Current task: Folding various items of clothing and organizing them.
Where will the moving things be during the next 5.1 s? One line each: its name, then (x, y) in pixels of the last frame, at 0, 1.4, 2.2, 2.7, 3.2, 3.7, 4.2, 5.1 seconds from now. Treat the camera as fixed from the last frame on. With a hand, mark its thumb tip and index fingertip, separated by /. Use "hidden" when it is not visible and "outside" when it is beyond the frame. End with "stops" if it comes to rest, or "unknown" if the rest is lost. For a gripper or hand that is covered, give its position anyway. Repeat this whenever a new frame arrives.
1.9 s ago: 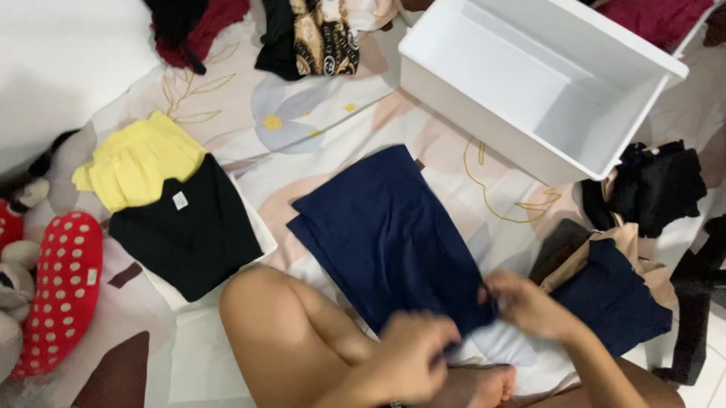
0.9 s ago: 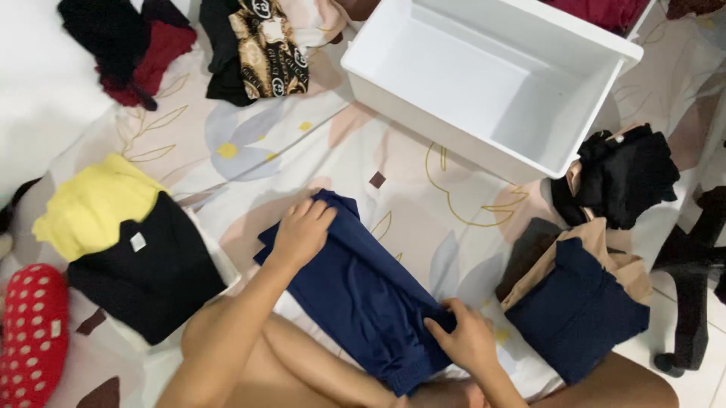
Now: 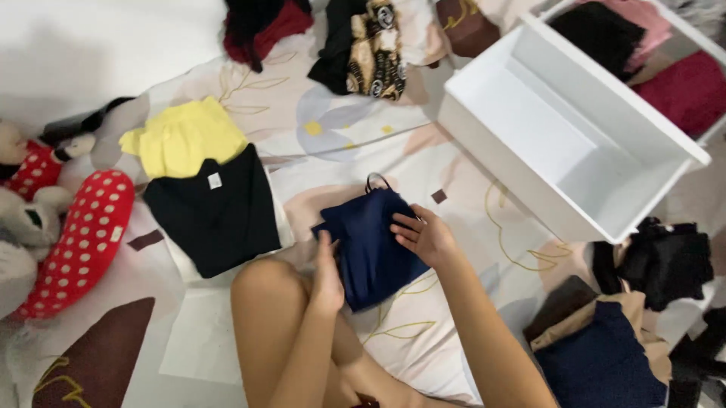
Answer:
navy drawstring shorts: (372, 247) (309, 163) stops
black strappy crop top: (252, 14) (252, 14) outside (509, 233) (464, 299) (425, 306) (456, 318) (601, 369)
left hand: (334, 236)/(355, 239) (272, 174)/(233, 169) (295, 165)/(279, 157) (457, 200)/(464, 180) (448, 213)/(434, 219) (436, 257)/(458, 244) (401, 230)/(401, 224) (610, 304)/(615, 249)
right hand: (414, 215)/(406, 213) (322, 111)/(324, 88) outside (621, 223)/(662, 218) (538, 372)/(550, 362) (469, 355)/(479, 339) (548, 376)/(555, 368) (702, 331)/(721, 296)

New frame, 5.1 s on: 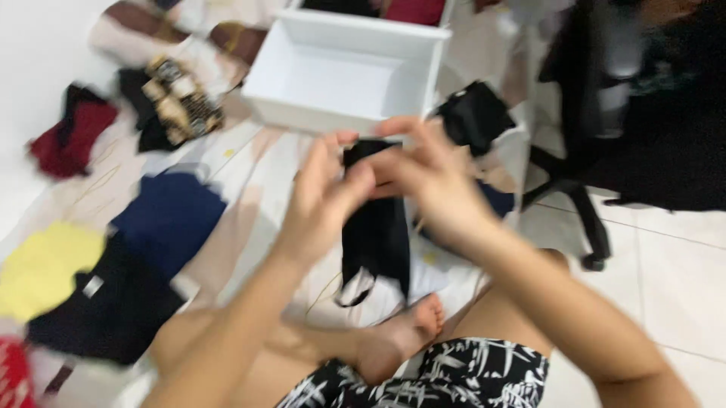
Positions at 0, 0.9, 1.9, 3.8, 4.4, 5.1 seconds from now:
black strappy crop top: (374, 221) (365, 165) (360, 271) hidden hidden (493, 133)
black top with string ties: (77, 102) (77, 102) (77, 102) (77, 102) (92, 109) (313, 226)
maroon top: (70, 141) (70, 141) (70, 141) (70, 141) (93, 147) (298, 184)
left hand: (354, 176)/(341, 142) (321, 213)/(327, 204) (345, 283)/(342, 281) (214, 233)/(200, 219) (119, 167)/(104, 161) (333, 309)/(320, 284)
right hand: (393, 159)/(393, 132) (410, 218)/(400, 197) (389, 280)/(392, 271) unknown

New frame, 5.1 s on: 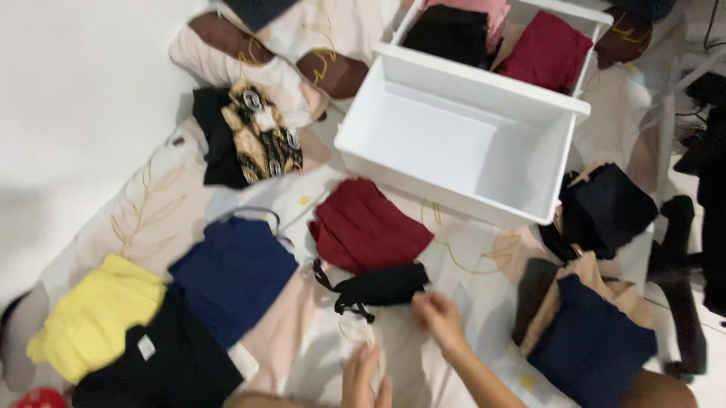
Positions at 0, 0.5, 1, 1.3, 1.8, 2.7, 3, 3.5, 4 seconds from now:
black top with string ties: (380, 286) (383, 307) outside outside outside outside outside (693, 210) (693, 184)
left hand: (383, 373)/(372, 342) (375, 402)/(368, 376) (459, 378)/(446, 349) (476, 388)/(472, 365) (562, 375)/(548, 357) (585, 300)/(584, 292) (648, 219)/(668, 229) (631, 182)/(631, 172) (606, 188)/(613, 158)
right hand: (413, 297)/(411, 298) (409, 283)/(412, 261) (504, 392)/(487, 360) (560, 373)/(550, 350) (581, 388)/(564, 328) (658, 331)/(587, 305) (708, 265)/(662, 246) (630, 236)/(624, 226) (600, 210)/(634, 185)

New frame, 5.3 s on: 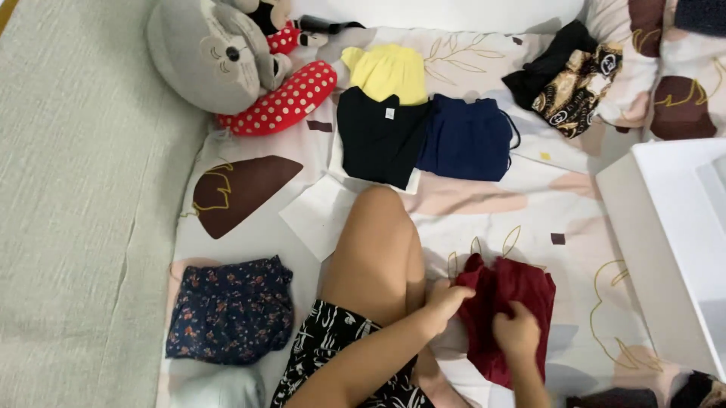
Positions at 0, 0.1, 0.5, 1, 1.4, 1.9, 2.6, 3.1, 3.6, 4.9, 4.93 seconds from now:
maroon top: (507, 312) (501, 308) (501, 310) (498, 319) (489, 285) (484, 291) (485, 288) (506, 316) (487, 276) (498, 313) (502, 310)
left hand: (470, 296)/(469, 297) (465, 281)/(464, 279) (435, 237)/(438, 214) (464, 247)/(447, 217) (454, 199)/(447, 182) (423, 215)/(431, 205) (431, 217)/(424, 207) (464, 246)/(464, 240) (472, 299)/(471, 285) (475, 290)/(477, 275) (477, 288)/(479, 271)
right hand: (502, 312)/(511, 298) (517, 311)/(525, 299) (508, 402)/(510, 397) (483, 407)/(510, 374) (494, 402)/(497, 377) (487, 384)/(505, 372) (494, 382)/(504, 395) outside/(539, 406) (491, 341)/(505, 335) (478, 340)/(495, 340) (484, 342)/(501, 344)

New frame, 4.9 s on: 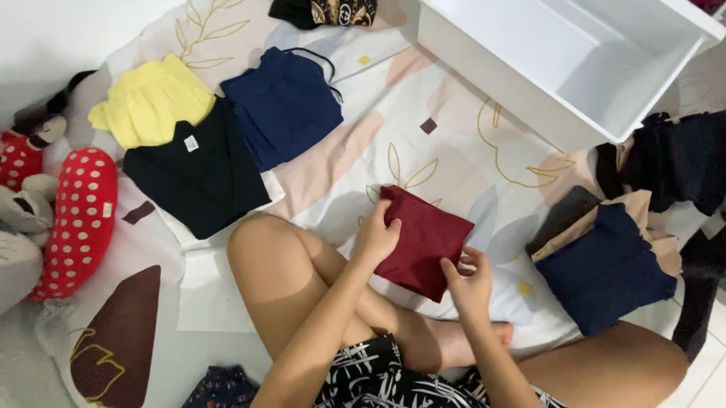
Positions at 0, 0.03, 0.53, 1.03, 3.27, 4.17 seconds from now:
maroon top: (422, 241) (422, 238) (451, 239) (600, 256) (625, 261) (625, 261)
black one-shoulder top: (289, 11) (289, 11) (289, 11) (289, 11) outside (448, 243)
left hand: (400, 219)/(392, 203) (399, 217)/(390, 199) (395, 213)/(437, 209) (596, 234)/(590, 231) outside (406, 181)/(392, 158)
right hand: (435, 256)/(448, 241) (440, 254)/(454, 240) (454, 286)/(473, 265) (651, 287)/(647, 278) unknown

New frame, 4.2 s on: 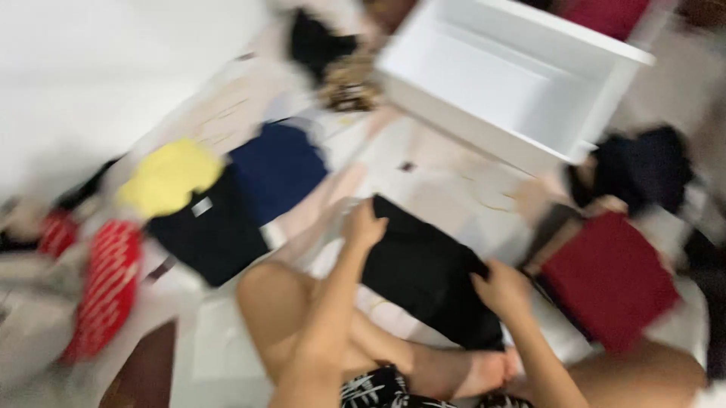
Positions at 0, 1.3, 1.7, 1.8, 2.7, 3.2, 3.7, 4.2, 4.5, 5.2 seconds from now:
black one-shoulder top: (429, 272) (408, 179) (313, 87) (353, 154) (380, 222) (372, 200) (382, 134) (390, 231) (392, 239) (391, 229)
left hand: (381, 220)/(366, 201) (208, 1)/outside (119, 129)/(128, 121) (177, 191)/(179, 175) (286, 270)/(282, 266) (273, 196)/(275, 199) (273, 164)/(268, 155) (321, 279)/(318, 261) (372, 267)/(371, 259) (322, 280)/(311, 249)
right hand: (472, 271)/(484, 258) (644, 59)/(649, 68) (648, 222)/(635, 195) (580, 254)/(567, 231) (458, 291)/(459, 287) (453, 230)/(450, 227) (500, 160)/(506, 143) (461, 273)/(471, 249) (386, 220)/(398, 211) (407, 297)/(394, 288)

